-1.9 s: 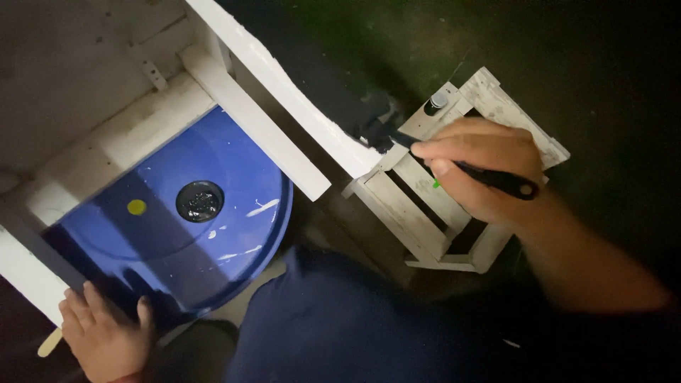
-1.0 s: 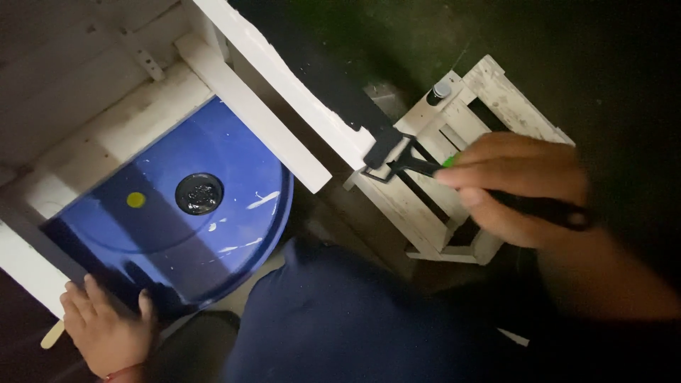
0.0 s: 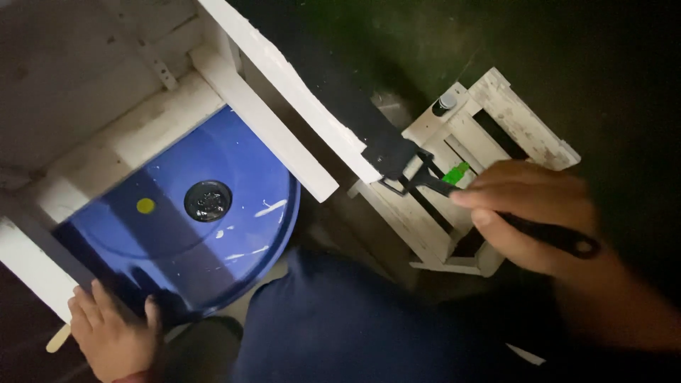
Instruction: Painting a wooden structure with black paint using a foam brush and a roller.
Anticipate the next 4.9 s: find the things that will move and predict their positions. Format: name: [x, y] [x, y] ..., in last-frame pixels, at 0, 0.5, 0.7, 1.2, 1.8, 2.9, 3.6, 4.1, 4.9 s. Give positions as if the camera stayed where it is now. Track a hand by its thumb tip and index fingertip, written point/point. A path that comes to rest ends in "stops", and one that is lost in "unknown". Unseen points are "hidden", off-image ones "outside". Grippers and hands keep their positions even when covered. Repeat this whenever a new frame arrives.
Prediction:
small black paint roller: [466, 199] [507, 217] [442, 189] [447, 196] [436, 177] [367, 150] [392, 124] [365, 99] [315, 42]
left hand: [151, 304]/[94, 288] [150, 306]/[91, 292] [150, 307]/[93, 291] [151, 306]/[93, 291] [153, 307]/[97, 292] [153, 312]/[96, 298] [150, 314]/[92, 300] stops
right hand: [468, 207]/[452, 202] [535, 244]/[507, 221] [445, 203]/[427, 189] [442, 203]/[429, 198] [424, 182]/[417, 191] [370, 161]/[351, 150] [378, 127]/[361, 124] [351, 96]/[337, 102] [300, 37]/[289, 47]

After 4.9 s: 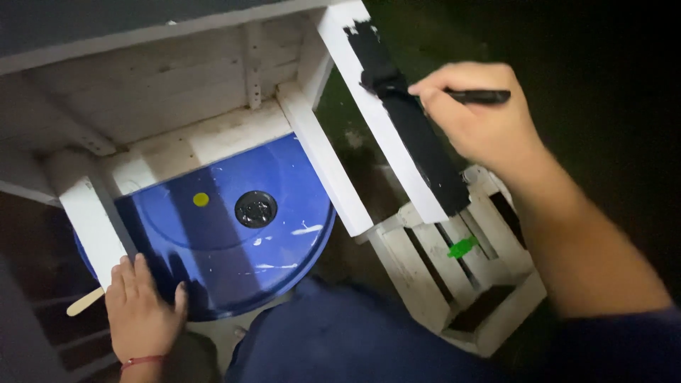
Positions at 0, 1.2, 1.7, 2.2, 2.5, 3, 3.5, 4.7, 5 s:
small black paint roller: [431, 93] [399, 11] [395, 10] [399, 6] [409, 50] [401, 42] [392, 22] outside [412, 21]
right hand: [422, 87]/[410, 92] [400, 14]/[387, 16] [394, 17]/[381, 18] [400, 12]/[384, 14] [402, 43]/[392, 44] [395, 43]/[383, 38] [389, 24]/[378, 24] outside [414, 15]/[401, 15]

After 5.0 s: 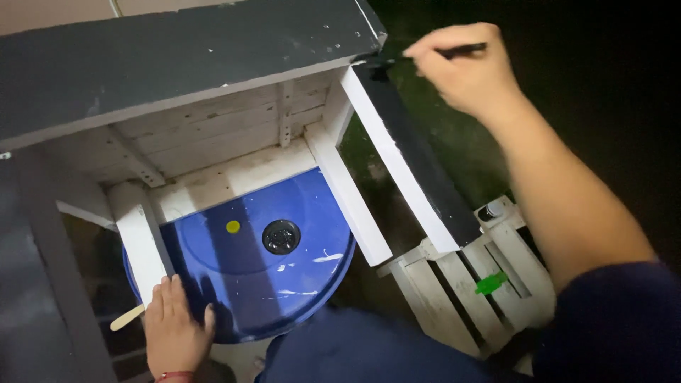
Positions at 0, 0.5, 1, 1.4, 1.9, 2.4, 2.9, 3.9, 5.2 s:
small black paint roller: [418, 57] [419, 73] [539, 251] [585, 248] [575, 250] [591, 249] [583, 257] [571, 285] [586, 273]
right hand: [420, 53]/[409, 53] [418, 73]/[404, 81] [537, 254]/[527, 249] [582, 261]/[561, 250] [590, 254]/[578, 251] [601, 255]/[590, 251] [582, 262]/[569, 261] [568, 284]/[562, 282] [602, 282]/[590, 283]

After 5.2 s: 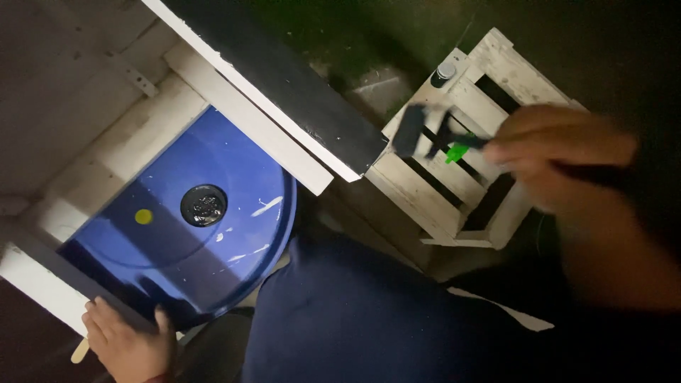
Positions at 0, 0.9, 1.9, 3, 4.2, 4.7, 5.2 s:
small black paint roller: [495, 146] [493, 188] [438, 165] outside outside hidden hidden
left hand: [158, 316]/[99, 303] [161, 313]/[100, 301] [155, 318]/[92, 309] [146, 325]/[95, 313] [145, 320]/[81, 310] [146, 332]/[87, 321] [133, 340]/[71, 329]
right hand: [513, 150]/[500, 156] [495, 202]/[483, 200] [441, 186]/[407, 163] [198, 5]/[185, 8] outside unknown

